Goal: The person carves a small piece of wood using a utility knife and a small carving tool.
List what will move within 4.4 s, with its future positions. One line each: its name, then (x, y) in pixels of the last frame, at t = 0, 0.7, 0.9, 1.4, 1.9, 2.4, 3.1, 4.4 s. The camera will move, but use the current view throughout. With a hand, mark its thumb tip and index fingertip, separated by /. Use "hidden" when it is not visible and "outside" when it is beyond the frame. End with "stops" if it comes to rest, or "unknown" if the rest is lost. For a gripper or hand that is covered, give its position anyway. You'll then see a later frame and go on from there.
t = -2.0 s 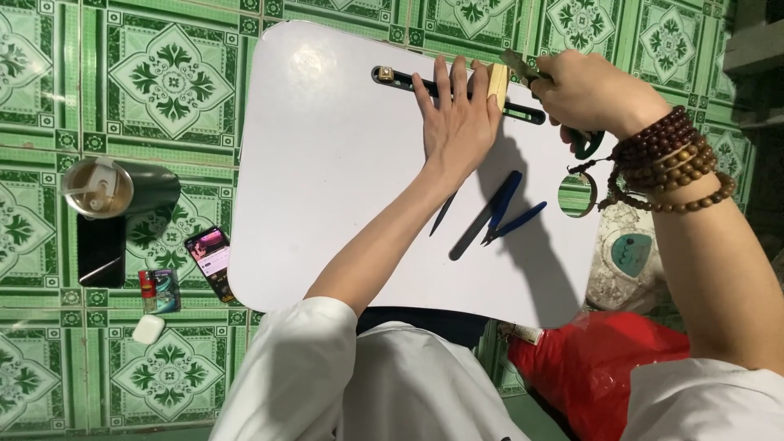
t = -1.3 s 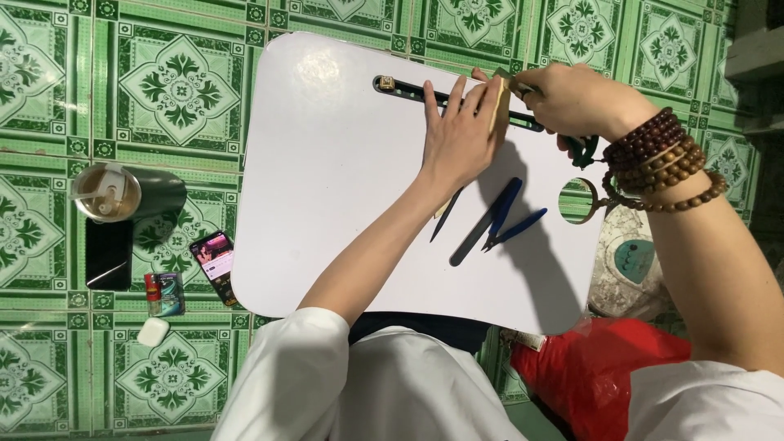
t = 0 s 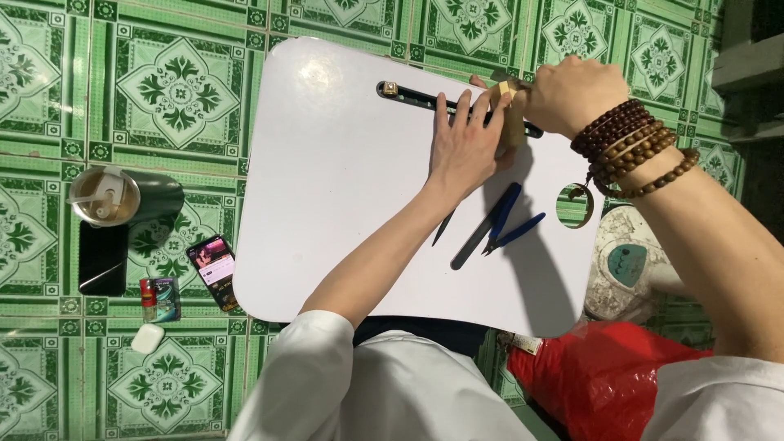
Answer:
green-handled utility knife: (529, 88) (532, 80) (526, 74) (515, 82) (524, 85) (526, 97) (513, 75) (529, 118)
left hand: (492, 158)/(506, 95) (496, 138)/(501, 91) (489, 137)/(501, 100) (487, 153)/(496, 102) (498, 158)/(500, 91) (498, 161)/(502, 90) (477, 141)/(485, 132) (511, 147)/(501, 90)
right hand: (516, 89)/(560, 119) (524, 82)/(512, 84) (524, 72)/(505, 74) (524, 92)/(515, 99) (535, 92)/(521, 79) (532, 99)/(520, 90) (547, 74)/(512, 72) (531, 128)/(528, 91)

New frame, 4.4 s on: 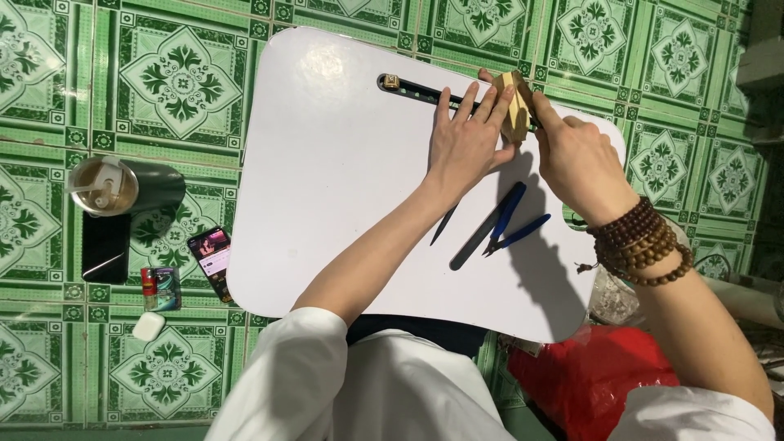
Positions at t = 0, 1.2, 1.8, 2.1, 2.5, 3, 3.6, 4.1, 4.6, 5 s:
pale rectangular wood block: (514, 107) (513, 110) (496, 152) (440, 215) (420, 215) (416, 222) (411, 212) (417, 222) stops
green-handled utility knife: (537, 118) (532, 101) (525, 187) (463, 251) (443, 254) (441, 259) (438, 262) (438, 257) (436, 257) (440, 263)
left hand: (518, 147)/(510, 88) (510, 151)/(508, 87) (512, 168)/(494, 136) (440, 229)/(432, 198) (417, 229)/(411, 205) (416, 235)/(409, 211) (414, 228)/(401, 200) (421, 238)/(408, 209) stops
right hand: (538, 129)/(537, 90) (528, 100)/(519, 76) (513, 202)/(522, 179) (457, 266)/(461, 246) (438, 271)/(443, 252) (434, 274)/(442, 253) (433, 279)/(441, 258) (434, 269)/(439, 252) (429, 268)/(433, 253) (437, 273)/(436, 260)

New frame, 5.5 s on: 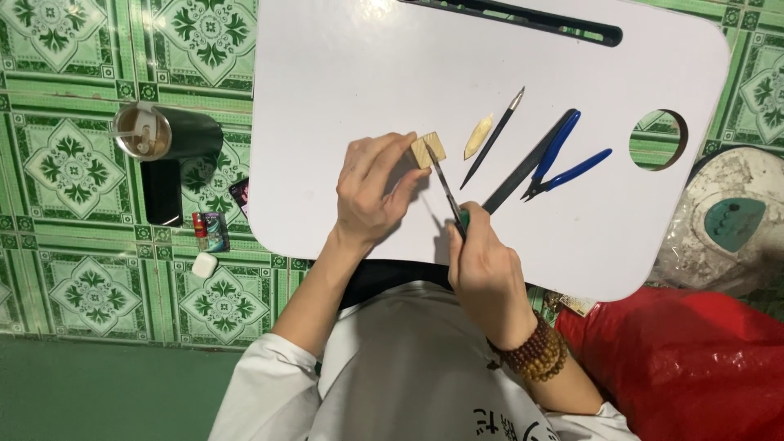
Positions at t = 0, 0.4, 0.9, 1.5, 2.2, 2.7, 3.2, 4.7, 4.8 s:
pale rectangular wood block: (426, 152) (431, 155) (425, 153) (424, 158) (422, 153) (429, 164) (424, 161) (445, 197) (461, 205)
green-handled utility knife: (458, 212) (450, 200) (452, 206) (445, 199) (446, 204) (449, 205) (439, 199) (527, 209) (549, 219)
left hand: (428, 169)/(413, 138) (433, 173)/(418, 143) (428, 170)/(412, 139) (427, 174)/(413, 145) (426, 171)/(411, 140) (434, 181)/(422, 150) (430, 176)/(412, 146) (430, 197)/(434, 167) (448, 204)/(450, 173)
right hand: (451, 229)/(457, 215) (442, 208)/(447, 192) (449, 222)/(455, 207) (445, 213)/(455, 199) (443, 214)/(455, 200) (448, 219)/(464, 208) (443, 212)/(459, 211) (503, 215)/(530, 185) (488, 226)/(496, 187)

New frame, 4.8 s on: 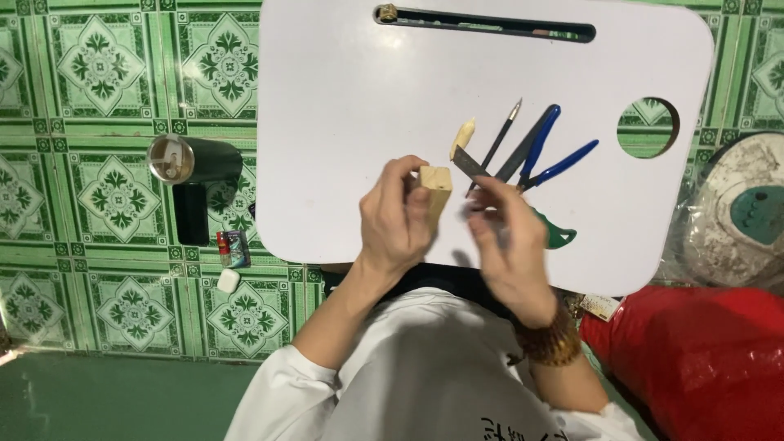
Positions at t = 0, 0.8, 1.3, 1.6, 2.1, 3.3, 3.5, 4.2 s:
pale rectangular wood block: (434, 192) (452, 197) (464, 227) (460, 223) (390, 165) (399, 180) stops
green-handled utility knife: (521, 205) (521, 205) (521, 205) (521, 205) (499, 194) (490, 264) stops
left hand: (421, 191)/(429, 167) (441, 191)/(447, 190) (459, 256)/(457, 205) (460, 247)/(448, 208) (363, 151)/(370, 132) (471, 243)/(460, 226) (472, 237)/(464, 234) (424, 194)/(435, 196)
right hand: (469, 215)/(478, 180) (459, 204)/(449, 193) (480, 251)/(456, 204) (494, 243)/(451, 212) (495, 214)/(512, 183) (498, 270)/(477, 264) (499, 274)/(476, 269) (503, 271)/(477, 260)

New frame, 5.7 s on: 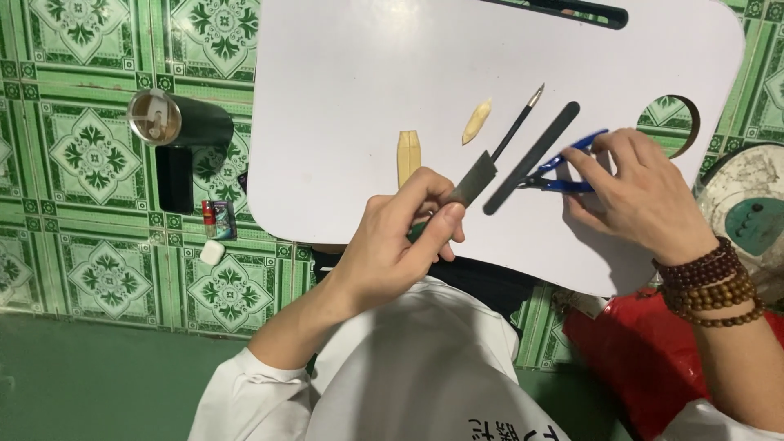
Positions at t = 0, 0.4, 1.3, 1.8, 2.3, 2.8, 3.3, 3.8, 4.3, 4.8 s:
green-handled utility knife: (446, 208) (446, 207) (451, 220) (449, 219) (449, 212) (455, 218) stops
blue-handled flush cutters: (566, 172) (561, 179) (503, 242) (515, 247) (512, 240) (513, 239) (508, 238) (509, 242) stops
left hand: (456, 209)/(450, 217) (451, 211)/(449, 215) (462, 228)/(462, 217) (457, 227)/(459, 210) (462, 217)/(463, 229) (469, 222)/(466, 228) (472, 225)/(474, 220) stops
right hand: (569, 197)/(572, 149) (559, 198)/(564, 152) (508, 258)/(494, 215) (482, 269)/(499, 239) (523, 246)/(517, 214) (514, 252)/(514, 259) (506, 255)/(507, 250) (501, 256)/(505, 249) (503, 253)/(508, 254) (501, 248)/(511, 265)

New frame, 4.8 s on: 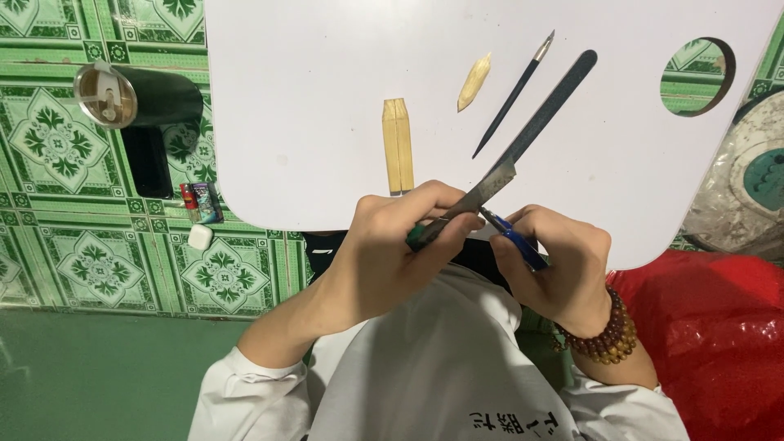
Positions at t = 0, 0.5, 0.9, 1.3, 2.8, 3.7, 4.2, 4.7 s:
green-handled utility knife: (452, 213) (435, 187) (452, 180) (462, 188) (459, 210) (482, 231) (478, 234) (465, 232)
blue-handled flush cutters: (514, 238) (482, 223) (497, 224) (494, 225) (535, 228) (529, 248) (533, 258) (528, 257)
left hand: (467, 221)/(470, 218) (446, 155)/(448, 146) (473, 206)/(482, 183) (480, 207)/(500, 197) (456, 225)/(468, 247) (464, 265)/(489, 246) (458, 268)/(488, 246) (438, 258)/(470, 247)
right hand: (502, 234)/(513, 251) (480, 235)/(448, 228) (465, 227)/(462, 207) (460, 227)/(476, 176) (506, 233)/(503, 186) (511, 254)/(500, 211) (514, 262)/(498, 220) (507, 258)/(488, 225)

